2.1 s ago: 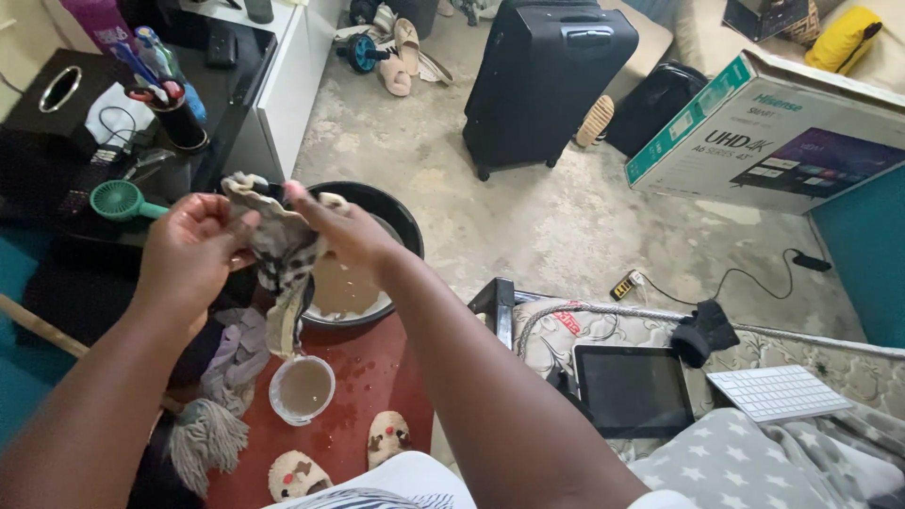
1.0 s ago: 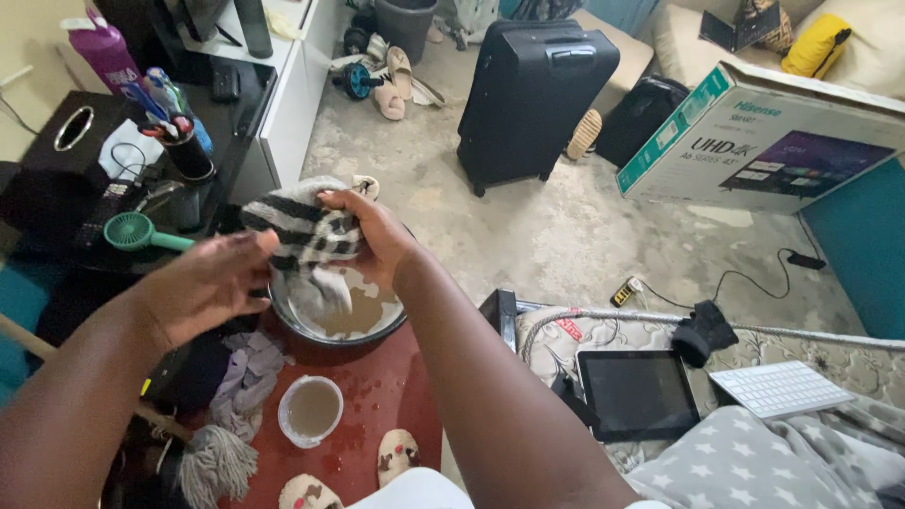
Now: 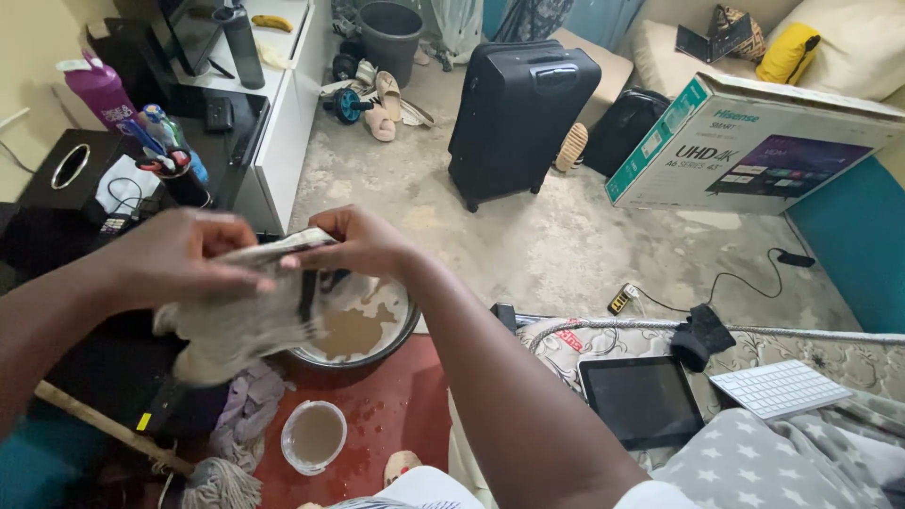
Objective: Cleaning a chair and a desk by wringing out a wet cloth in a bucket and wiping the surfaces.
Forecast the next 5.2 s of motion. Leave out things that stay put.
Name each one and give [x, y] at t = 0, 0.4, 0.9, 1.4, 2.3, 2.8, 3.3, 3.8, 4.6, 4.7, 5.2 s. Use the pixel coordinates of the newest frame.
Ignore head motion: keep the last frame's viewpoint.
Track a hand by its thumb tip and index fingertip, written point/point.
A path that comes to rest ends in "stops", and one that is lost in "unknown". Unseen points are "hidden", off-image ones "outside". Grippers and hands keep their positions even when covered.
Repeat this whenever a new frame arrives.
grey and beige plaid cloth: [254, 304] [297, 300] [277, 298] [261, 300] [249, 296] [89, 399] outside hidden outside outside outside
left hand: [253, 292]/[247, 270] [229, 297]/[236, 280] [232, 298]/[243, 286] [252, 286]/[247, 277] [163, 289]/[163, 280] outside outside unknown
right hand: [292, 267]/[302, 259] [318, 232]/[338, 242] [314, 307]/[326, 308] [307, 272]/[306, 262] [301, 244]/[308, 232] [136, 353]/[149, 305] outside unknown

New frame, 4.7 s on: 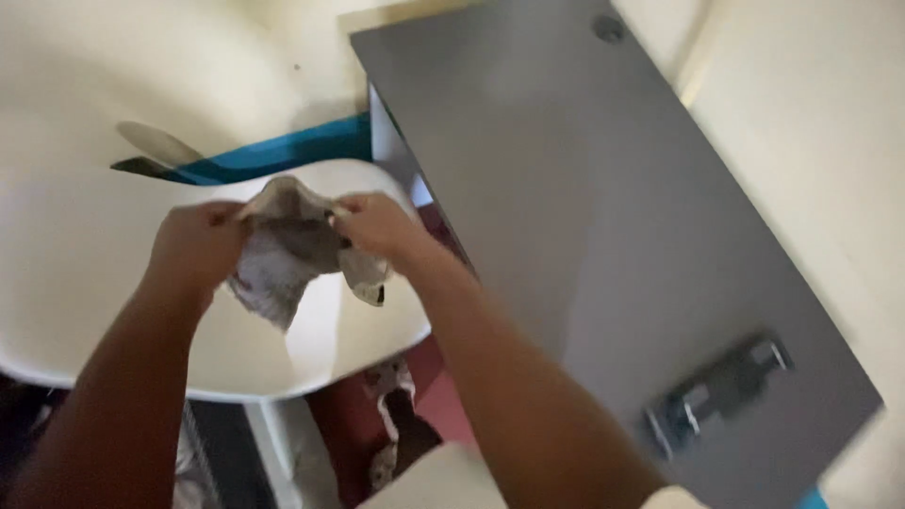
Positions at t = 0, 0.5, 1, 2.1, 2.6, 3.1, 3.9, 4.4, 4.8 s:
grey and beige plaid cloth: [294, 247] [297, 255] [272, 263] [280, 225] [348, 253] [296, 284] [266, 311] [291, 299] [359, 293]
left hand: [250, 229]/[256, 217] [283, 328]/[288, 315] [263, 257]/[218, 249] [281, 225]/[238, 212] [346, 254]/[335, 226] [345, 272]/[325, 253] [274, 336]/[238, 319] [325, 323]/[283, 310] [360, 330]/[346, 298]
right hand: [334, 223]/[330, 218] [347, 301]/[338, 279] [294, 270]/[263, 249] [282, 226]/[277, 194] [344, 256]/[358, 228] [299, 304]/[281, 286] [273, 316]/[265, 291] [281, 322]/[273, 314] [346, 308]/[358, 285]

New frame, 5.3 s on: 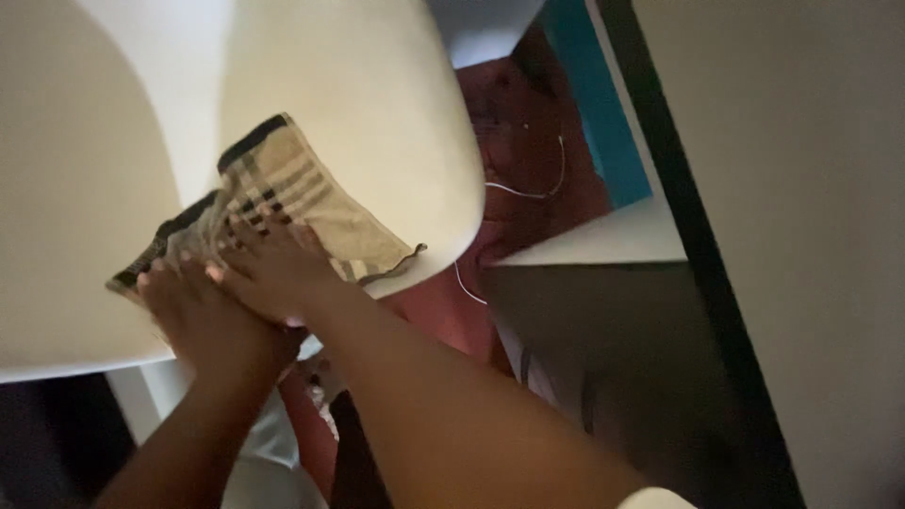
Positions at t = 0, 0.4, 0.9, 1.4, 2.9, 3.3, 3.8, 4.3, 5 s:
grey and beige plaid cloth: [262, 233] [198, 253] [134, 290] outside outside outside [64, 302] outside outside
left hand: [308, 309]/[210, 246] [221, 322]/[126, 266] [108, 307]/outside outside outside outside [126, 391]/[88, 368] outside [42, 228]/outside
right hand: [211, 277]/[221, 238] [141, 283]/[145, 253] [48, 309]/[52, 285] outside outside outside [12, 305]/[18, 324] outside outside

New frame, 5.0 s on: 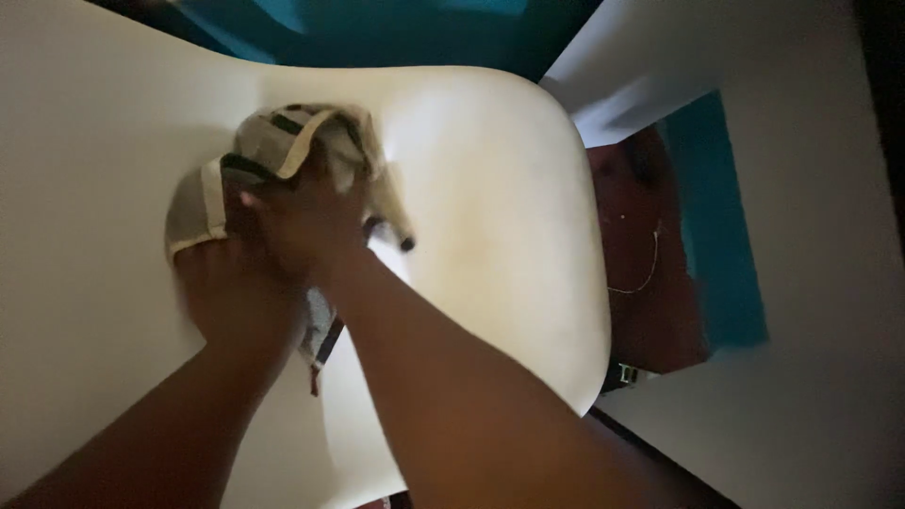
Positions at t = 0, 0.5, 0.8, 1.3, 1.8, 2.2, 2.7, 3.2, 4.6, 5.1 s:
grey and beige plaid cloth: [283, 191] [286, 116] [335, 264] [374, 342] [435, 327] [379, 302] [356, 305] [355, 271] [373, 300] [383, 300]
left hand: [296, 247]/[239, 200] [311, 169]/[242, 95] [362, 314]/[303, 276] [379, 385]/[338, 367] [421, 398]/[399, 365] [375, 351]/[342, 311] [359, 364]/[332, 316] [354, 317]/[312, 282] [396, 379]/[351, 327] [412, 375]/[362, 316]
right hand: [243, 189]/[249, 162] [292, 70]/[327, 31] [310, 278]/[313, 244] [338, 365]/[321, 351] [404, 360]/[399, 341] [327, 334]/[332, 302] [324, 350]/[318, 321] [327, 311]/[317, 284] [336, 346]/[314, 329] [337, 339]/[326, 315]

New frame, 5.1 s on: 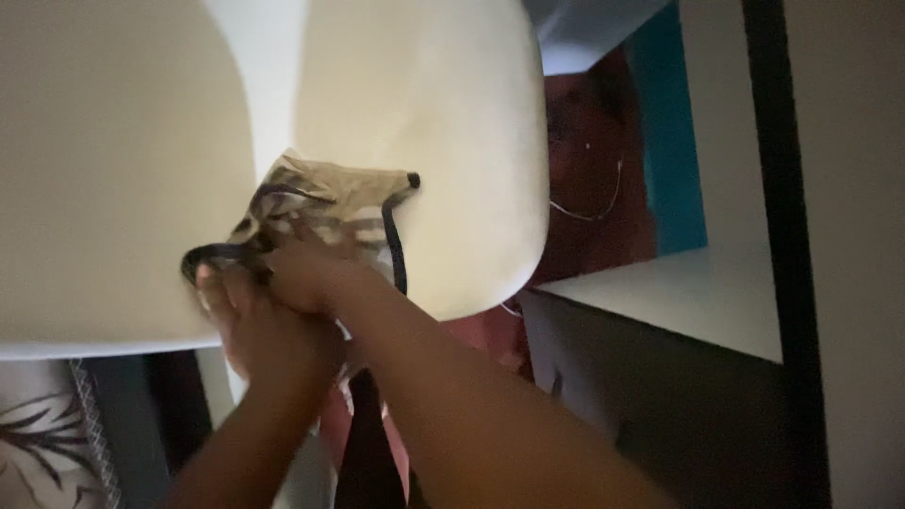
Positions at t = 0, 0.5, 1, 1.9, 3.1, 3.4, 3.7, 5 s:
grey and beige plaid cloth: [314, 233] [392, 255] [289, 205] [354, 0] [400, 171] [447, 173] [485, 192] hidden
left hand: [350, 319]/[287, 251] [393, 334]/[359, 283] [337, 279]/[253, 226] [315, 56]/outside [411, 235]/[378, 180] [412, 230]/[399, 196] [427, 250]/[434, 220] unknown
right hand: [255, 277]/[243, 249] [341, 301]/[346, 258] [237, 256]/[231, 212] [302, 9]/outside [357, 190]/[368, 154] [396, 202]/[400, 171] [458, 209]/[452, 218] unknown

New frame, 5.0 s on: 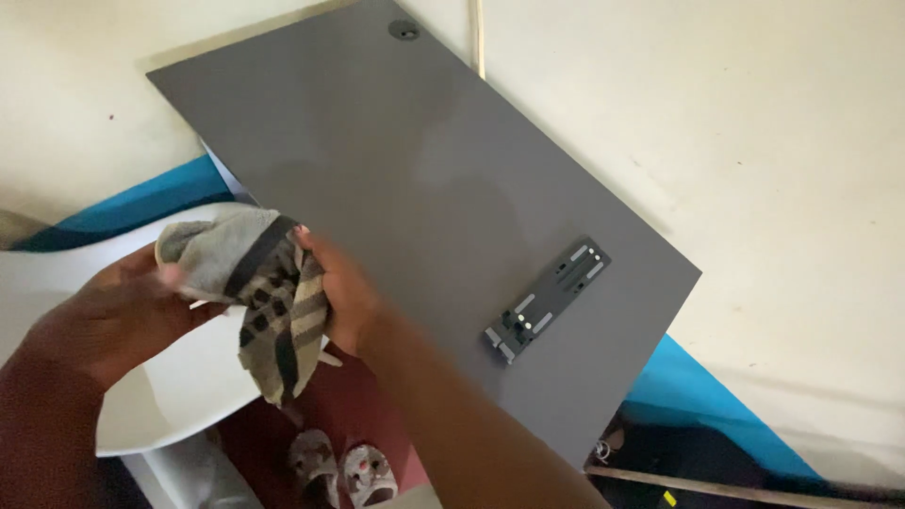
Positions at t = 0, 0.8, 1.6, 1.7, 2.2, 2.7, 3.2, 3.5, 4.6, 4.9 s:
grey and beige plaid cloth: [262, 286] [243, 255] [181, 290] [187, 289] [199, 305] [293, 298] [484, 304] [613, 420] outside outside
left hand: [176, 255]/[223, 238] [221, 239]/[233, 230] [137, 275]/[122, 209] [133, 307]/[120, 215] [191, 285]/[164, 250] [226, 252]/[265, 245] [478, 230]/[473, 239] [612, 373]/[615, 361] outside outside
right hand: [305, 228]/[272, 253] [292, 196]/[273, 203] [291, 215]/[297, 218] [298, 218]/[310, 214] [286, 308]/[306, 284] [384, 270]/[365, 273] [601, 319]/[562, 313] [751, 491]/[701, 450] outside outside

